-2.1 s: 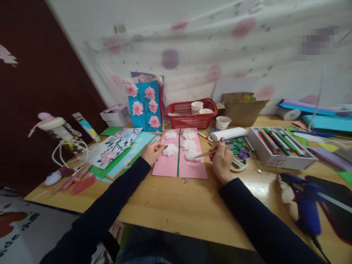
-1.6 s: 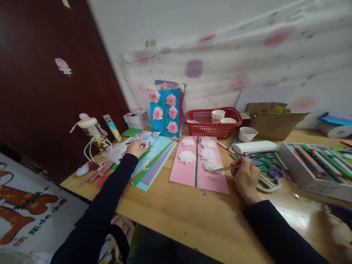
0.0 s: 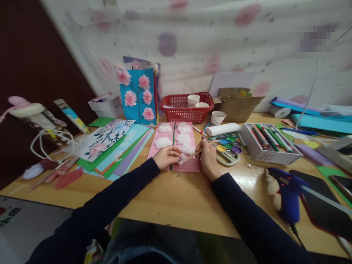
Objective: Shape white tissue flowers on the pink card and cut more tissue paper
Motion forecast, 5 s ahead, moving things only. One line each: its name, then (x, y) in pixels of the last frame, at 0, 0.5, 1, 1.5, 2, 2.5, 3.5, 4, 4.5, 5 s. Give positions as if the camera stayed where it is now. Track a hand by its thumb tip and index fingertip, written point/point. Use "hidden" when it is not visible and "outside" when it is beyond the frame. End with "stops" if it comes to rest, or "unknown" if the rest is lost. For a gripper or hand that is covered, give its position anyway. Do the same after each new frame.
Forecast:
thin wooden craft stick: (193, 155) (192, 156) (200, 152) (194, 154) (197, 149) (193, 149) (194, 151) (193, 150) (198, 148) (197, 148)
left hand: (183, 161)/(180, 154) (186, 159)/(184, 156) (186, 165)/(184, 156) (186, 163)/(183, 154) (180, 159)/(177, 150) (178, 154)/(181, 144) (182, 153)/(187, 143) (178, 160)/(178, 148) (153, 146)/(157, 149) (123, 135)/(124, 134)
right hand: (203, 138)/(198, 150) (201, 137)/(197, 151) (212, 136)/(208, 147) (205, 137)/(200, 149) (212, 134)/(203, 146) (204, 136)/(197, 147) (199, 139)/(194, 149) (201, 138)/(195, 148) (214, 134)/(204, 145) (210, 135)/(203, 146)

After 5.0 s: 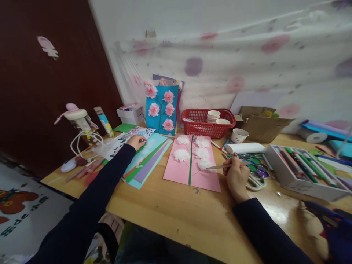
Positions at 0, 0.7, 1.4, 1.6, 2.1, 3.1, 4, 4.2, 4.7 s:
left hand: (144, 143)/(145, 142) (146, 141)/(147, 142) (171, 147)/(167, 149) (172, 148)/(170, 149) (171, 145)/(171, 144) (171, 147)/(170, 148) (169, 145)/(169, 146) (167, 141)/(168, 147) (170, 147)/(169, 148)

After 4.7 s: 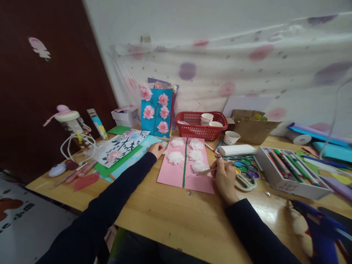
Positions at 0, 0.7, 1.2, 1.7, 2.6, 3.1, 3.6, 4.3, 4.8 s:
small white tissue piece: (164, 144) (196, 176) (193, 178) (194, 175) (195, 177) (197, 176) (199, 171) (204, 173) hidden
left hand: (165, 149)/(163, 150) (198, 173)/(191, 164) (197, 176)/(193, 167) (198, 171)/(194, 167) (197, 180)/(195, 168) (198, 178)/(194, 167) (197, 171)/(196, 159) (198, 170)/(202, 162) (196, 170)/(200, 163)

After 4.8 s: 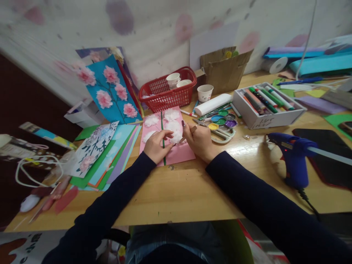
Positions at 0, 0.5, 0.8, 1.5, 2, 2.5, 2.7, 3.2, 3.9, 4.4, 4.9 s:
thin wooden craft stick: (183, 139) (185, 136) (189, 135) (188, 137) (179, 148) (181, 147) (181, 146) (183, 145) (189, 137) (185, 142) (186, 137)
small white tissue piece: hidden hidden hidden hidden (168, 156) (173, 158) (174, 159) (174, 157) (175, 146) (173, 151) (171, 148)
left hand: (173, 142)/(174, 134) (162, 147)/(165, 140) (141, 153)/(146, 152) unknown
right hand: (184, 124)/(185, 136) (194, 118)/(190, 133) (197, 115)/(193, 132) (197, 119)/(193, 133) (188, 123)/(186, 139) (185, 123)/(184, 141) (187, 122)/(186, 138) (190, 121)/(189, 137) (200, 119)/(196, 131) (194, 122)/(192, 133) (200, 116)/(194, 130)

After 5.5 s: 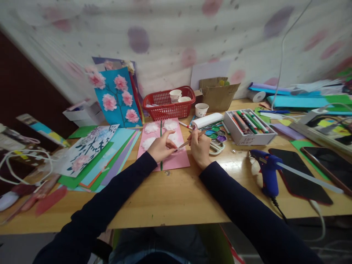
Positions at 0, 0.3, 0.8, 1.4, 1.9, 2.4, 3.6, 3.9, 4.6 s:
thin wooden craft stick: (185, 144) (185, 143) (184, 147) (180, 148) (180, 148) (186, 145) (190, 142) stops
left hand: (175, 151)/(176, 134) (175, 150)/(180, 133) (173, 149)/(181, 132) (176, 149)/(182, 134) (176, 149)/(182, 134) (172, 144)/(178, 132) (92, 156)/(95, 154) (93, 157)/(95, 155) (89, 149)/(85, 148)
right hand: (195, 129)/(188, 140) (196, 129)/(189, 140) (196, 131)/(189, 143) (188, 133)/(185, 144) (186, 134)/(184, 143) (200, 128)/(192, 140) (196, 131)/(197, 137) stops

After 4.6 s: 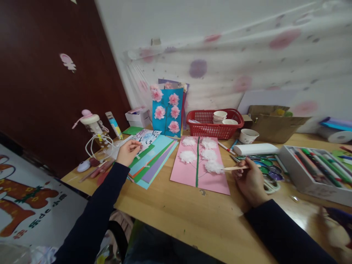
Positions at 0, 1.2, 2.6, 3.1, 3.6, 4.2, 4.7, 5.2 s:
thin wooden craft stick: (235, 168) (229, 183) hidden (233, 177) (228, 183) (233, 177) (234, 170) (239, 172)
small white tissue piece: (140, 147) (218, 194) (217, 193) (219, 190) (216, 191) (216, 182) (221, 175) (228, 173)
left hand: (144, 147)/(140, 146) (221, 195)/(220, 177) (220, 191)/(220, 177) (223, 197)/(220, 178) (221, 196)/(219, 176) (217, 185)/(213, 171) (222, 177)/(221, 161) (223, 172)/(228, 158)
right hand: (244, 157)/(245, 165) (233, 159)/(234, 174) unknown

